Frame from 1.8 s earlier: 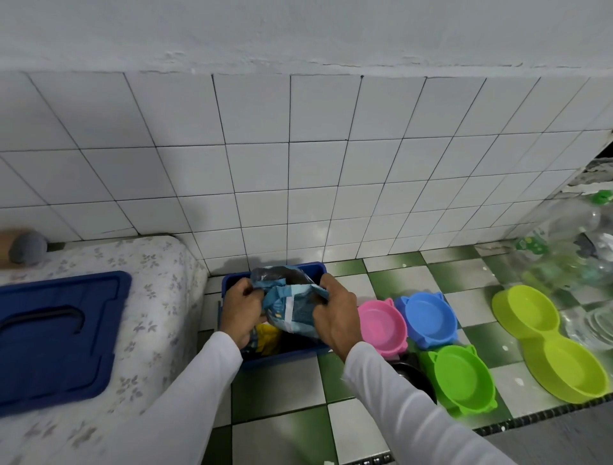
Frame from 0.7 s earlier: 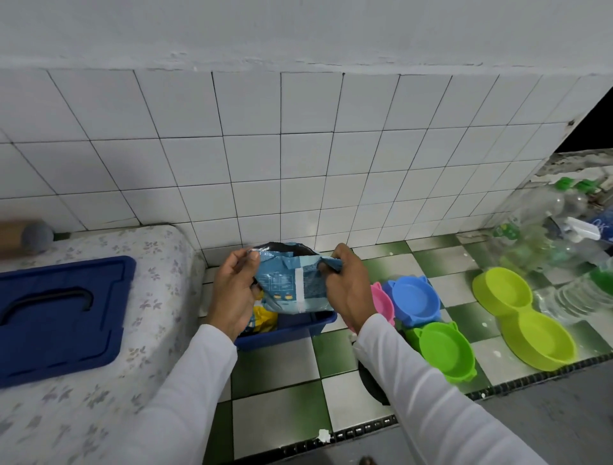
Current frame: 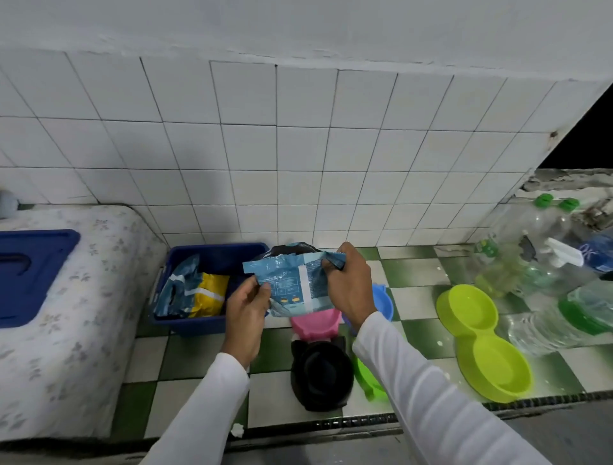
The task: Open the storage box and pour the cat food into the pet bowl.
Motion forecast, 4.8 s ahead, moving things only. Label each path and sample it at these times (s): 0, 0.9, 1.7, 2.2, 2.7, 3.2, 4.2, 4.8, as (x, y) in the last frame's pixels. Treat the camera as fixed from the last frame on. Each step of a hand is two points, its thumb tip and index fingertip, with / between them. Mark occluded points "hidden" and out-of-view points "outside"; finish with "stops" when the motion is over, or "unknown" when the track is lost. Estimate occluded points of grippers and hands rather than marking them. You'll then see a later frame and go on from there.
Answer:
light blue cat food bag: (297, 282) (340, 291) (369, 286) (364, 289) (357, 291) stops
left hand: (267, 285)/(272, 272) (320, 302)/(323, 291) (357, 303)/(358, 292) (355, 304)/(357, 296) (347, 304)/(354, 299) (351, 307)/(356, 302) (354, 308)/(364, 305) (356, 308)/(363, 305)
right hand: (332, 262)/(338, 265) (374, 273)/(380, 277) (390, 262)/(396, 263) (375, 262)/(379, 262) (361, 264)/(366, 265) (355, 266)/(359, 266) (353, 268)/(357, 265) (348, 270)/(353, 267)

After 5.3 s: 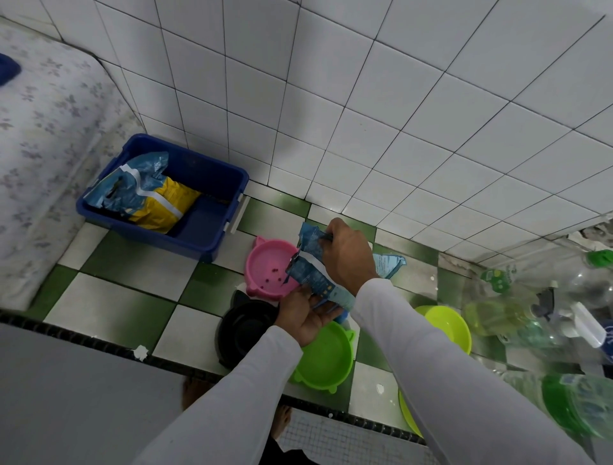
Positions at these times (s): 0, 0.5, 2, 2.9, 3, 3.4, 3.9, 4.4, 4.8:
light blue cat food bag: (320, 268) (319, 266) (318, 266) (317, 265) (317, 265) (317, 265) (317, 265) (324, 268) (339, 267)
left hand: (317, 283)/(327, 285) (316, 281)/(325, 281) (311, 283)/(324, 284) (310, 283)/(328, 288) (311, 283)/(328, 288) (308, 280)/(328, 284) (308, 279)/(326, 283) (312, 280)/(326, 281) (324, 274)/(332, 271)
right hand: (321, 240)/(329, 236) (320, 239)/(329, 235) (319, 238)/(327, 236) (319, 236)/(327, 236) (319, 236)/(327, 236) (318, 235)/(326, 236) (320, 236)/(327, 235) (332, 237)/(336, 240) (358, 239)/(361, 243)

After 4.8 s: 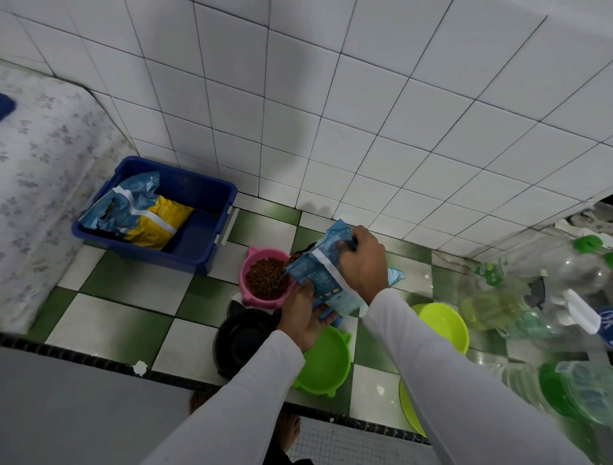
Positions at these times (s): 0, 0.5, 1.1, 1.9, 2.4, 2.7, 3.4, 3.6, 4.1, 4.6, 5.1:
light blue cat food bag: (329, 270) (350, 275) (377, 285) (382, 295) (374, 296) stops
left hand: (315, 278)/(323, 275) (330, 279)/(332, 269) (354, 290)/(355, 279) (359, 300)/(362, 294) (358, 310)/(364, 309) (358, 312)/(364, 311) (358, 310)/(366, 311) (360, 311)/(366, 310) (363, 313)/(369, 310) (364, 313)/(369, 309) (366, 314)/(374, 312)
right hand: (344, 241)/(347, 246) (378, 250)/(376, 248) (406, 263)/(404, 260) (403, 268)/(404, 272) (391, 269)/(391, 273) (388, 270)/(386, 271) stops

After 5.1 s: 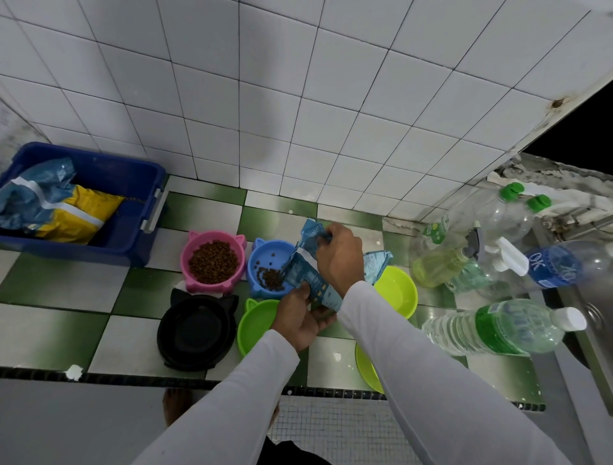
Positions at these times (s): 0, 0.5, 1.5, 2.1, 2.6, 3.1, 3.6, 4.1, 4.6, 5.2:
light blue cat food bag: (313, 266) (314, 265) (315, 264) (314, 265) (316, 264) (315, 262) (312, 263) (312, 263) (314, 264) (331, 272)
left hand: (312, 284)/(320, 281) (310, 280)/(320, 278) (321, 283)/(326, 275) (319, 282)/(328, 275) (318, 281)/(326, 275) (318, 281)/(324, 274) (314, 279)/(321, 272) (312, 279)/(317, 271) (313, 279)/(317, 272) (318, 282)/(311, 265)
right hand: (324, 239)/(322, 240) (325, 238)/(322, 239) (323, 237)/(321, 232) (322, 240)/(319, 233) (325, 238)/(321, 231) (323, 234)/(320, 232) (319, 235)/(318, 230) (320, 233)/(318, 230) (321, 236)/(320, 234) (353, 244)/(349, 246)

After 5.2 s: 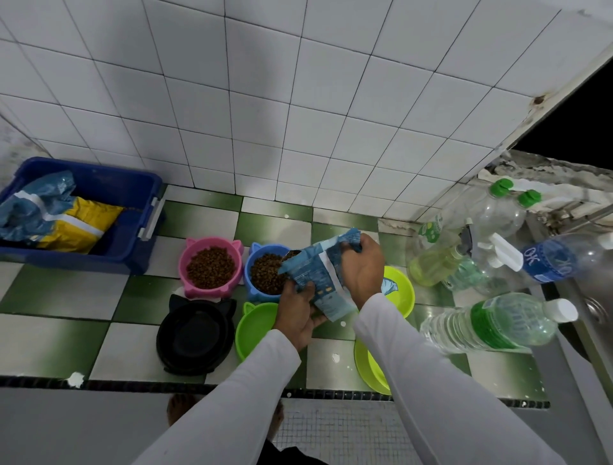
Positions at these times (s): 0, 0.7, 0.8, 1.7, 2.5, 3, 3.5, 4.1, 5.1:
light blue cat food bag: (326, 273) (327, 285) (328, 289) (322, 356) (308, 370) (300, 368) (301, 370) (301, 368) (299, 360)
left hand: (313, 284)/(306, 267) (311, 291)/(304, 278) (310, 294)/(302, 280) (310, 356)/(301, 331) (299, 370)/(309, 364) (287, 374)/(300, 368) (302, 386)/(312, 382) (302, 381)/(314, 378) (300, 377)/(312, 373)
right hand: (346, 245)/(342, 246) (356, 269)/(353, 261) (357, 273)/(354, 265) (357, 329)/(354, 327) (322, 339)/(325, 348) (310, 341)/(310, 332) (307, 330)/(310, 325) (306, 326)/(307, 322) (302, 326)/(302, 319)

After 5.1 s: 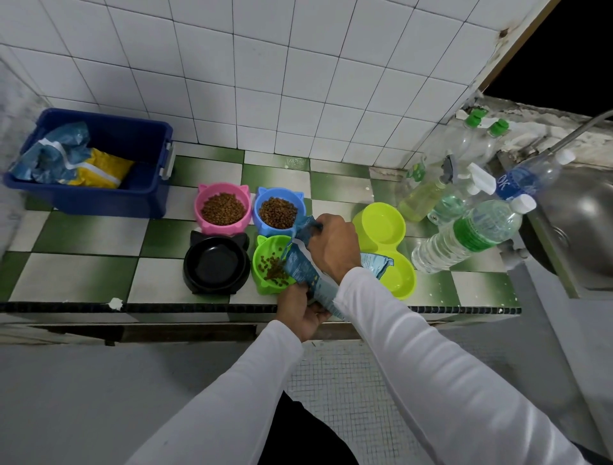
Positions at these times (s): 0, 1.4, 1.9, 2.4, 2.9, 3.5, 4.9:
light blue cat food bag: (312, 268) (309, 267) (309, 267) (311, 268) (313, 267) (320, 269) (283, 266)
left hand: (313, 284)/(323, 280) (308, 280)/(317, 276) (307, 277)/(314, 276) (309, 280)/(317, 278) (308, 277)/(316, 277) (310, 281)/(318, 277) (263, 269)/(266, 262)
right hand: (314, 234)/(313, 232) (306, 232)/(310, 232) (309, 233)/(312, 233) (313, 234)/(315, 234) (313, 233)/(316, 232) (329, 236)/(327, 236) (300, 233)/(302, 241)

